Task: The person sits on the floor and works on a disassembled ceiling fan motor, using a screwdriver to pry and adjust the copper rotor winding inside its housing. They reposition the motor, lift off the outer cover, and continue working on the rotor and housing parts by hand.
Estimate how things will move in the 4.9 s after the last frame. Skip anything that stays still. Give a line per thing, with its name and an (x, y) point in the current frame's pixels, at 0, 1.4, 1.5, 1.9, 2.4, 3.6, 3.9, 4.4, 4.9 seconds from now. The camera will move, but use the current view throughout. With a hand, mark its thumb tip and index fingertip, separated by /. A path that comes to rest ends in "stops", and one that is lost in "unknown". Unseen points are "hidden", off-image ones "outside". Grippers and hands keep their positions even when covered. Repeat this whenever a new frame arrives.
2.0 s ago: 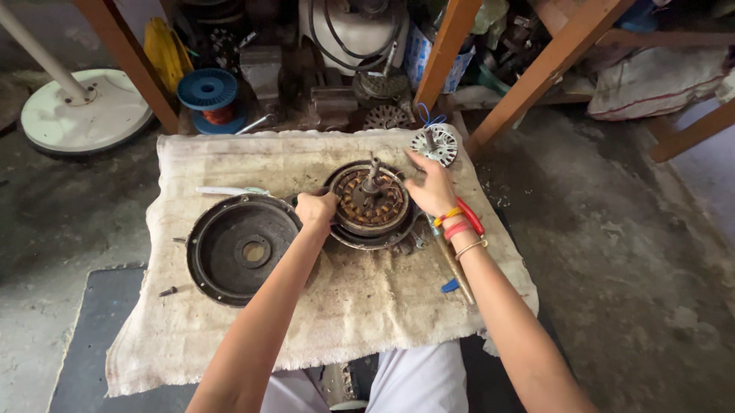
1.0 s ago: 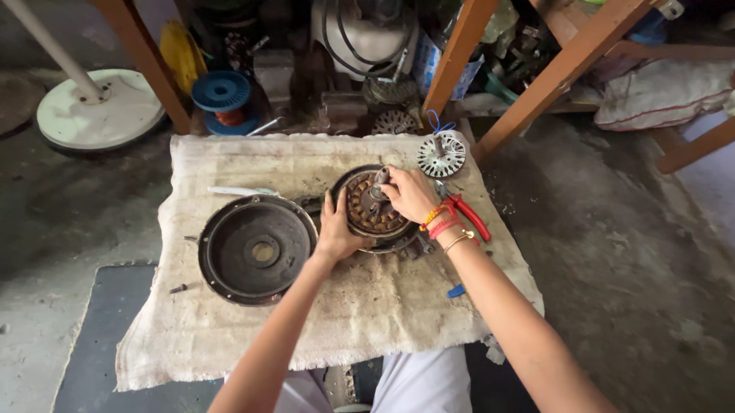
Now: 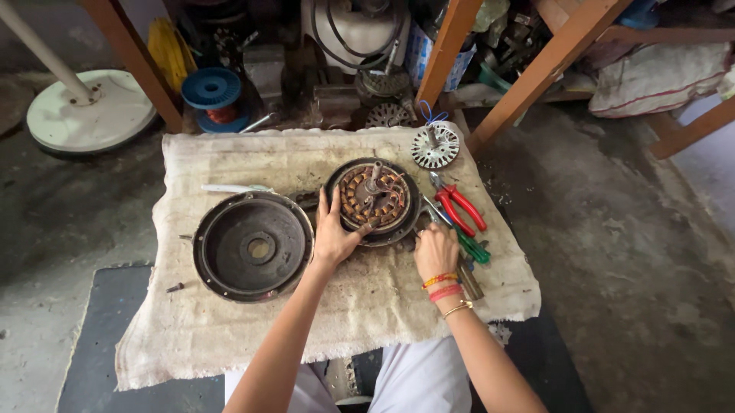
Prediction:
fan motor with copper windings in its housing: (373, 201) (372, 199) (372, 199) (372, 199) (371, 201) (352, 158) stops
round black motor cover: (254, 247) (254, 247) (254, 247) (254, 247) (254, 247) (254, 247) (255, 242) (298, 227) (337, 215)
small dark strip of sandpaper: (408, 244) (408, 244) (408, 244) (408, 244) (408, 244) (408, 244) (391, 229) (420, 227) (413, 228)
left hand: (370, 229)/(333, 185) (115, 331)/(78, 335) (74, 336)/(17, 344) (360, 160)/(352, 156) (367, 158)/(341, 168) (254, 171)/(234, 156) (230, 256)/(191, 247) (269, 238)/(253, 209) (303, 214)/(293, 183)
right hand: (415, 236)/(420, 236) (425, 253)/(429, 230) (427, 241)/(434, 220) (419, 205)/(430, 186) (407, 206)/(425, 194) (395, 214)/(405, 200) (392, 232)/(393, 210) (425, 209)/(424, 187) (416, 209)/(422, 192)

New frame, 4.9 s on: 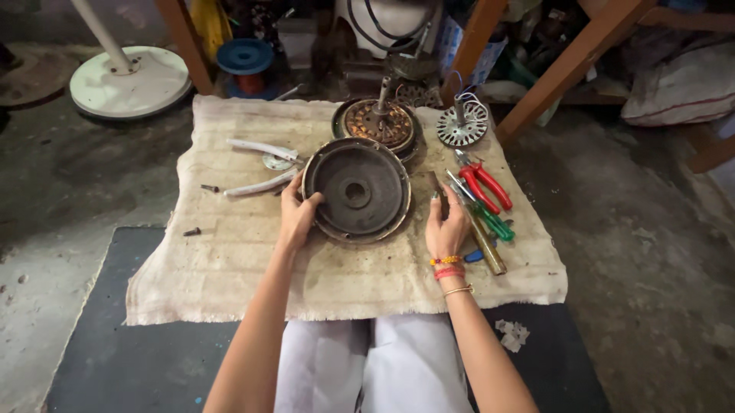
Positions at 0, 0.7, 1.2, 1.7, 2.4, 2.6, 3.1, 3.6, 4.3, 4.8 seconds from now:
round black motor cover: (356, 190) (363, 197) (362, 195) (363, 197) (365, 205) (365, 205) (362, 205) (365, 205) (370, 199) (370, 197)
small dark strip of sandpaper: (438, 190) (365, 178) (358, 178) (360, 174) (349, 193) (339, 206) (334, 204) (341, 197) (350, 186) (352, 184)
left hand: (322, 195)/(314, 163) (332, 202)/(330, 174) (330, 202)/(329, 174) (330, 203)/(328, 176) (330, 210)/(331, 184) (327, 200)/(331, 183) (320, 197)/(324, 179) (323, 194)/(328, 178) (330, 183)/(333, 167) (331, 182)/(334, 166)
right hand: (436, 198)/(443, 181) (356, 186)/(356, 181) (349, 187)/(357, 189) (348, 186)/(358, 193) (348, 191)/(360, 200) (345, 202)/(349, 202) (340, 201)/(347, 206) (344, 205)/(341, 194) (353, 191)/(353, 182) (354, 192)/(353, 179)

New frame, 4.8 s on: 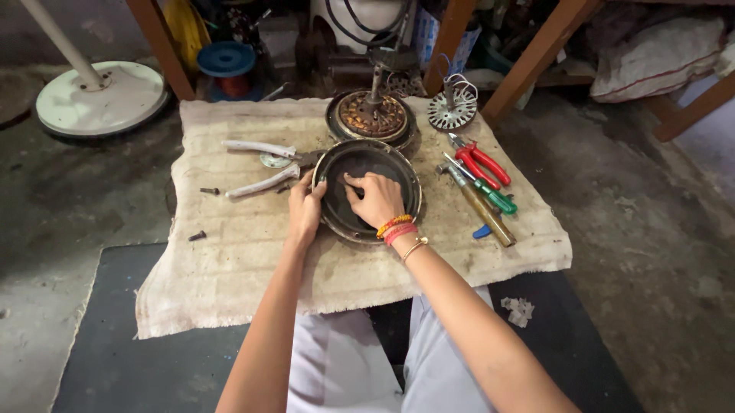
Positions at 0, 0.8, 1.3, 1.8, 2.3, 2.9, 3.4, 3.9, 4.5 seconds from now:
round black motor cover: (366, 190) (367, 188) (364, 189) (362, 194) (357, 198) (356, 201) (364, 199) stops
small dark strip of sandpaper: (346, 180) (352, 171) (338, 188) (334, 198) (330, 201) (326, 205) (345, 185) (351, 177) (345, 188)
left hand: (324, 181)/(324, 166) (325, 177)/(325, 161) (322, 178)/(321, 163) (317, 184)/(317, 170) (312, 190)/(311, 174) (310, 194)/(310, 177) (317, 192)/(317, 175) stops
right hand: (347, 189)/(345, 176) (354, 177)/(355, 170) (340, 183)/(350, 192) (338, 189)/(345, 191) (334, 195)/(345, 203) (333, 196)/(341, 202) (341, 191)/(349, 196) (343, 181)/(358, 196) (341, 196)/(348, 196)

